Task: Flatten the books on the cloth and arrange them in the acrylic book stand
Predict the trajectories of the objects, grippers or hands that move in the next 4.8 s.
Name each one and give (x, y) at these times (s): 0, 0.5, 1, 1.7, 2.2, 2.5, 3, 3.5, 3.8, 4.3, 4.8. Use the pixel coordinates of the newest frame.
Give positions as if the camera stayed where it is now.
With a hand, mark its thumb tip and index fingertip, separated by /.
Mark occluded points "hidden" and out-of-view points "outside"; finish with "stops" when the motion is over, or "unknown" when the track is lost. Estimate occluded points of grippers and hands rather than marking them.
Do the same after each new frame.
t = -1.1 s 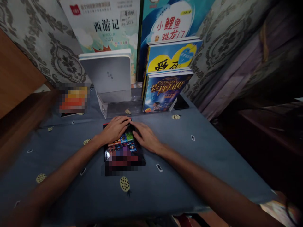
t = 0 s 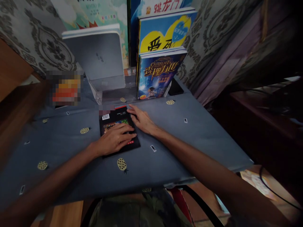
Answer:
red and black folk culture book: (118, 129) (118, 129) (119, 128) (117, 129) (118, 128) (118, 129) (114, 131) (111, 135) (111, 134) (109, 133) (106, 130)
left hand: (131, 139)/(137, 137) (119, 135)/(126, 130) (97, 128)/(103, 123) (98, 164)/(110, 157) (126, 157)/(134, 152) (134, 154)/(142, 148) (131, 159)/(137, 154) (99, 153)/(105, 144) (107, 142)/(112, 133) (119, 128)/(122, 122) (126, 133)/(123, 128)
right hand: (132, 116)/(125, 104) (131, 117)/(124, 110) (126, 122)/(122, 115) (125, 122)/(122, 116) (125, 122)/(123, 115) (125, 122)/(123, 115) (124, 119)/(121, 112) (126, 123)/(124, 116) (127, 123)/(124, 116) (128, 120)/(125, 116) (133, 117)/(127, 115)

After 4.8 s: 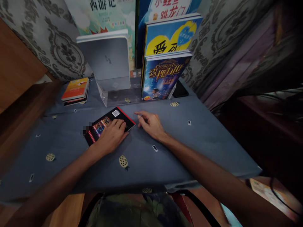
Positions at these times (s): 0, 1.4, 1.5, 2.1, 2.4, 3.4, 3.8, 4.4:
left hand: (129, 131)/(126, 127) (124, 130)/(124, 126) (117, 128)/(118, 124) (103, 128)/(100, 122) (104, 132)/(103, 124) (103, 144)/(111, 139) (107, 146)/(112, 140) (98, 141)/(99, 126)
right hand: (137, 117)/(131, 115) (134, 123)/(129, 121) (134, 123)/(130, 122) (124, 117)/(122, 113) (124, 118)/(121, 112) (124, 127)/(117, 125) (121, 149)/(114, 147) (117, 156)/(113, 140)

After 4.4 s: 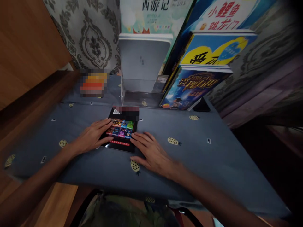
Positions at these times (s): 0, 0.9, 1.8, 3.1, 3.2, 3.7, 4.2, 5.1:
red and black folk culture book: (121, 128) (126, 158) (131, 133) (124, 136) (120, 136) (114, 134) stops
left hand: (111, 139)/(114, 123) (99, 164)/(112, 148) (117, 121)/(117, 119) (118, 116)/(120, 113) (119, 115)/(122, 112) (130, 130)/(130, 123) (130, 139)/(136, 135) (117, 126)/(118, 123)
right hand: (129, 158)/(127, 141) (155, 171)/(144, 162) (145, 127)/(141, 127) (145, 119)/(140, 115) (145, 122)/(139, 119) (144, 127)/(137, 124) (144, 127)/(136, 124) (141, 130)/(134, 127)

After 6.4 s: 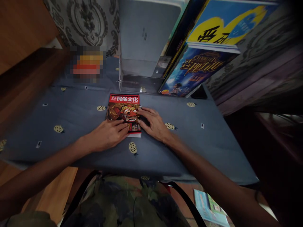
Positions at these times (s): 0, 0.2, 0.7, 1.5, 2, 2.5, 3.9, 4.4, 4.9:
red and black folk culture book: (124, 113) (123, 114) (123, 115) (132, 96) (140, 68) (144, 14) (144, 46) (143, 47) (141, 46)
left hand: (127, 134)/(129, 130) (128, 134)/(129, 128) (115, 110)/(115, 100) (116, 90)/(123, 83) (118, 69)/(134, 47) (124, 22)/outside (116, 23)/outside (112, 17)/outside (110, 14)/outside
right hand: (137, 121)/(134, 113) (134, 129)/(133, 115) (133, 131)/(133, 114) (153, 95)/(153, 94) (159, 74)/(159, 73) (172, 36)/(172, 18) (158, 63)/(159, 52) (157, 64)/(155, 49) (164, 27)/outside

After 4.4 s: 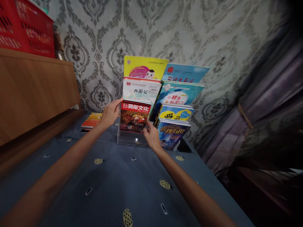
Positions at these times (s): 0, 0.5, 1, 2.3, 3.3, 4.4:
left hand: (118, 107)/(125, 99) (117, 106)/(123, 99) (120, 105)/(123, 102) (122, 103)/(124, 100) (121, 108)/(123, 98) (95, 128)/(96, 127)
right hand: (144, 128)/(142, 120) (145, 114)/(148, 98) (144, 113)/(146, 100) (146, 110)/(148, 99) (148, 125)/(151, 111) (136, 159)/(131, 154)

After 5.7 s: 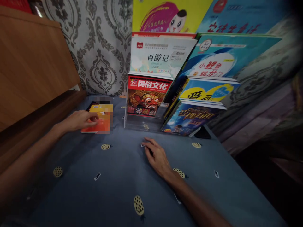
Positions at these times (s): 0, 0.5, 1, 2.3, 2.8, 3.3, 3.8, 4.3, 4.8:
orange and yellow book: (98, 119) (99, 120) (96, 137) (137, 178) (137, 166) stops
left hand: (98, 120)/(96, 118) (103, 109)/(103, 107) (103, 122)/(104, 119) (128, 141)/(132, 142) (127, 140)/(130, 140) (126, 140)/(129, 140) (127, 142)/(130, 140) (134, 150)/(135, 139) (142, 150)/(149, 141)
right hand: (146, 147)/(139, 145) (146, 147)/(139, 145) (146, 148)/(139, 145) (143, 141)/(137, 136) (133, 142)/(128, 136) (131, 152)/(132, 139) (142, 149)/(138, 140) (147, 148)/(141, 137) (154, 138)/(147, 133)

